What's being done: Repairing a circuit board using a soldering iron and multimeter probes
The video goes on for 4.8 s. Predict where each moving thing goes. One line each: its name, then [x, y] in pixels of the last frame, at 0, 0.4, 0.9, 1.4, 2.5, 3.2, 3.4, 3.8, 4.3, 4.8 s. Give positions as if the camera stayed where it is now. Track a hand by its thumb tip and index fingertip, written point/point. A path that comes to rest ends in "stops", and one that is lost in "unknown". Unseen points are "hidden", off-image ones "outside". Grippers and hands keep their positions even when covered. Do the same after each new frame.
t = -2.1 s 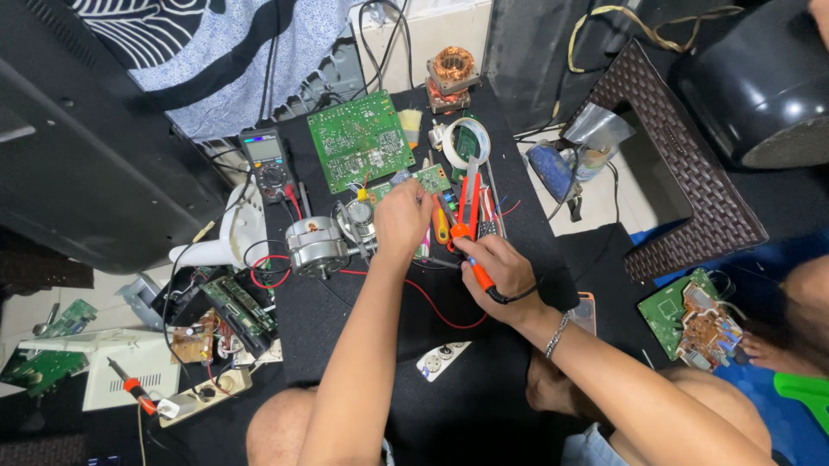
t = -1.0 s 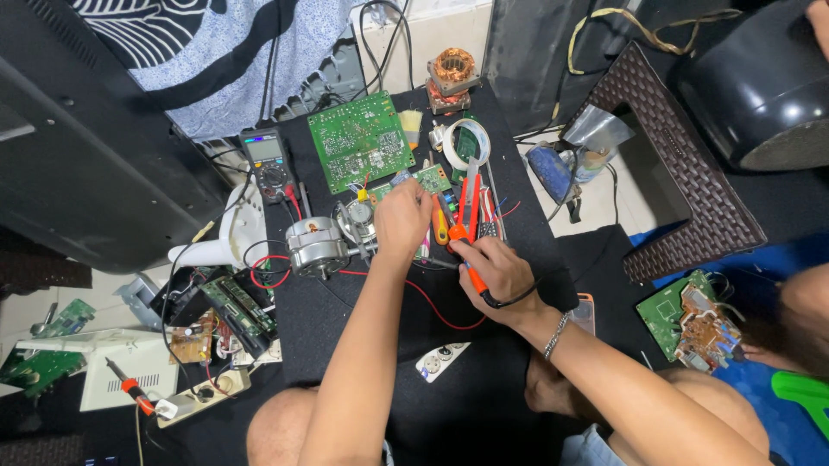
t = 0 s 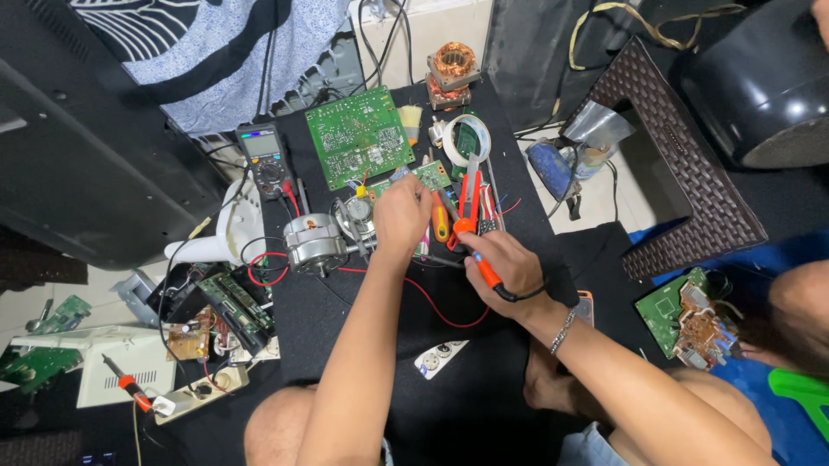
orange soldering iron: [475, 251] [482, 242] [485, 240] [486, 240] [480, 243] [488, 240] stops
left hand: [427, 192]/[418, 200] [426, 193]/[418, 200] [427, 194]/[419, 201] [427, 193]/[419, 202] [426, 193]/[418, 201] [426, 209]/[417, 216] [412, 198]/[405, 198] [408, 202]/[406, 172] stops
right hand: [468, 257]/[458, 235] [474, 249]/[467, 231] [478, 243]/[472, 225] [480, 242]/[474, 225] [471, 249]/[464, 232] [479, 244]/[474, 225] [478, 244]/[473, 225] [479, 242]/[473, 224] stops

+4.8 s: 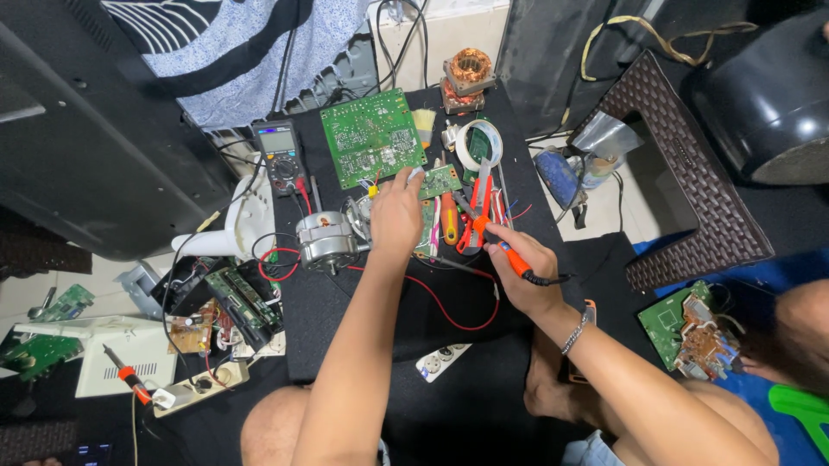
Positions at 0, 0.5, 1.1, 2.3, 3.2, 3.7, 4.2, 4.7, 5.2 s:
orange soldering iron: [499, 242] [493, 244] [495, 243] [499, 240] [500, 243] [496, 243] [503, 244] [688, 159] [535, 213]
narrow green circuit board: [427, 183] [428, 183] [428, 183] [429, 182] [429, 182] [429, 182] [429, 183] [425, 187] [411, 192]
left hand: [415, 204]/[420, 176] [416, 205]/[421, 177] [416, 204]/[421, 176] [416, 204]/[421, 176] [418, 204]/[421, 177] [418, 204]/[421, 176] [417, 205]/[421, 177] [424, 208]/[420, 175] [401, 194]/[390, 154]
right hand: [493, 243]/[487, 227] [485, 249]/[479, 232] [488, 247]/[481, 229] [490, 243]/[484, 226] [490, 246]/[484, 229] [489, 249]/[482, 231] [495, 246]/[489, 229] [672, 158]/[684, 151] [556, 219]/[539, 224]

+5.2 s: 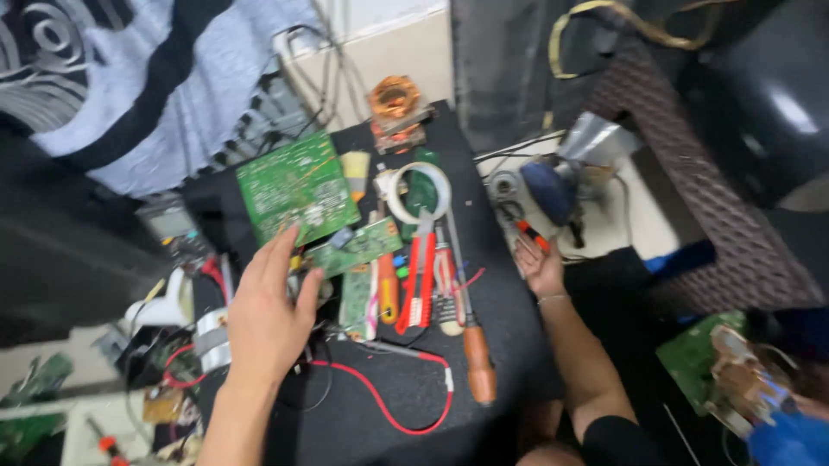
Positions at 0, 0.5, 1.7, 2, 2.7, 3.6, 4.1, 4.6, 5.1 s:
red multimeter probe: [395, 349] [395, 349] hidden hidden [383, 365] [359, 340] [387, 239] [341, 253] [323, 282]
gray-black multimeter probe: hidden hidden hidden hidden [185, 284] [305, 306] [352, 277] [333, 291] [318, 324]
left hand: [318, 272]/[295, 227] [195, 311]/[182, 269] [252, 330]/[239, 321] [293, 331]/[284, 316] [221, 326]/[236, 301] [341, 294]/[335, 274] [376, 343]/[387, 348] [193, 225]/[172, 210] [207, 225]/[197, 209]

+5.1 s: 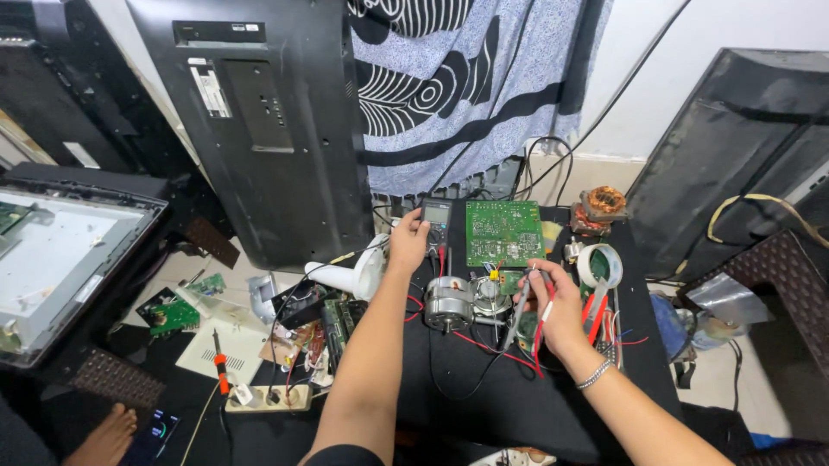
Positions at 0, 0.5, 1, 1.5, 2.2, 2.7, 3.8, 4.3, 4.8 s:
red multimeter probe: [544, 280] [552, 273] [584, 277] [601, 282] [593, 303] stops
gray-black multimeter probe: [519, 308] [516, 300] [546, 298] [529, 281] [544, 310] stops
left hand: [427, 223]/[423, 210] [472, 245]/[471, 211] [537, 284]/[565, 277] [542, 280]/[540, 264] [552, 310]/[557, 295] stops
right hand: [535, 273]/[530, 261] [539, 265]/[537, 256] [568, 268]/[565, 261] [582, 273]/[578, 272] [579, 297]/[579, 289] [578, 299]/[577, 291] stops

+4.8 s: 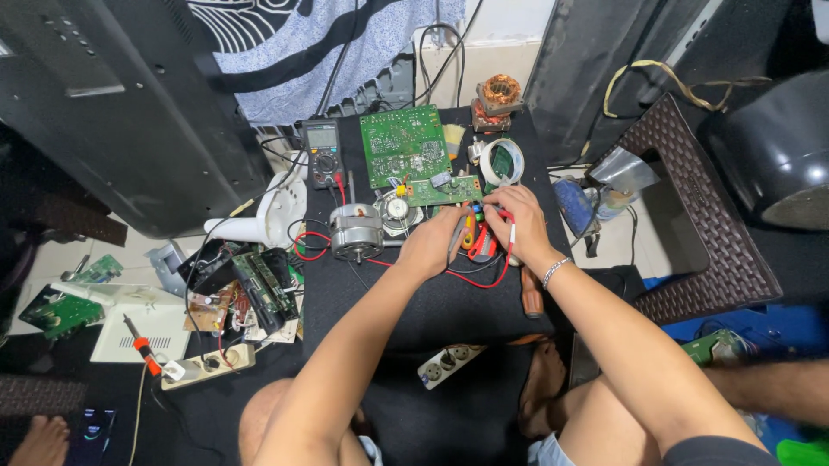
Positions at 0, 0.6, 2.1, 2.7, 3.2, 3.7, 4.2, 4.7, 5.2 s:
red multimeter probe: [501, 210] [500, 210] [480, 219] [422, 197] [380, 195] [373, 200] [389, 199] [438, 184] [451, 196]
gray-black multimeter probe: [459, 229] [458, 229] [455, 236] [455, 262] [471, 215] [510, 240] [557, 190] [526, 183] [508, 202]
left hand: [466, 230]/[469, 214] [466, 230]/[468, 214] [466, 231]/[468, 214] [422, 190]/[432, 187] [397, 175]/[409, 175] [396, 181]/[410, 197] [406, 183]/[418, 192] [461, 183]/[460, 177] [465, 199]/[466, 193]
right hand: [487, 207]/[485, 204] [486, 209]/[484, 204] [466, 211]/[460, 201] [466, 240]/[459, 219] [487, 216]/[488, 206] [498, 228]/[527, 223] [553, 174]/[544, 181] [509, 177]/[497, 184] [489, 199]/[490, 197]

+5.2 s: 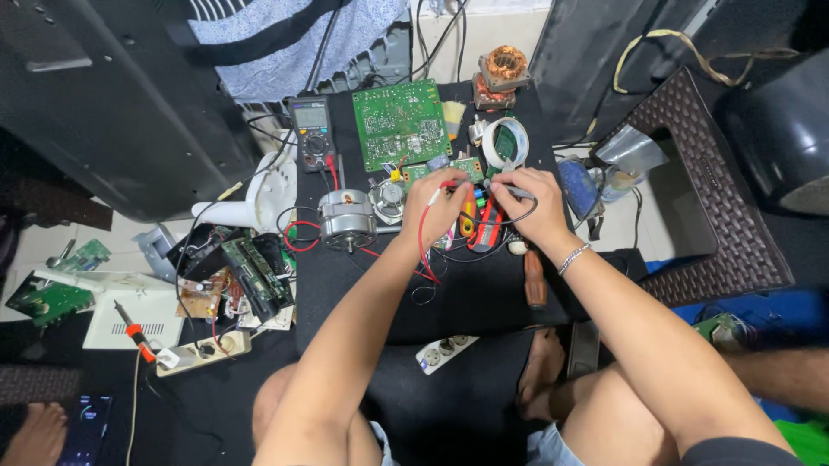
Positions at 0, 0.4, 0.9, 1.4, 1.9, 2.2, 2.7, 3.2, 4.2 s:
red multimeter probe: [452, 184] [454, 184] [456, 186] [455, 185] [452, 177] [420, 213] [415, 253] stops
gray-black multimeter probe: [513, 189] [514, 191] [513, 193] [511, 191] [518, 204] [464, 263] stops
narrow green circuit board: [447, 171] [447, 171] [447, 171] [447, 171] [447, 171] [447, 171] [447, 171] [447, 171] [471, 169]
left hand: [467, 184]/[468, 178] [467, 185]/[468, 179] [468, 187]/[469, 180] [468, 186]/[469, 179] [464, 177]/[465, 170] [410, 205]/[412, 207] [391, 247]/[392, 228] [424, 201]/[413, 194] [449, 196]/[438, 152]
right hand: [492, 184]/[493, 182] [494, 186]/[494, 184] [492, 188]/[492, 187] [492, 187]/[493, 186] [498, 190]/[499, 193] [472, 277]/[479, 253] [470, 233]/[467, 234] [548, 169]/[534, 176] [551, 233]/[537, 239]

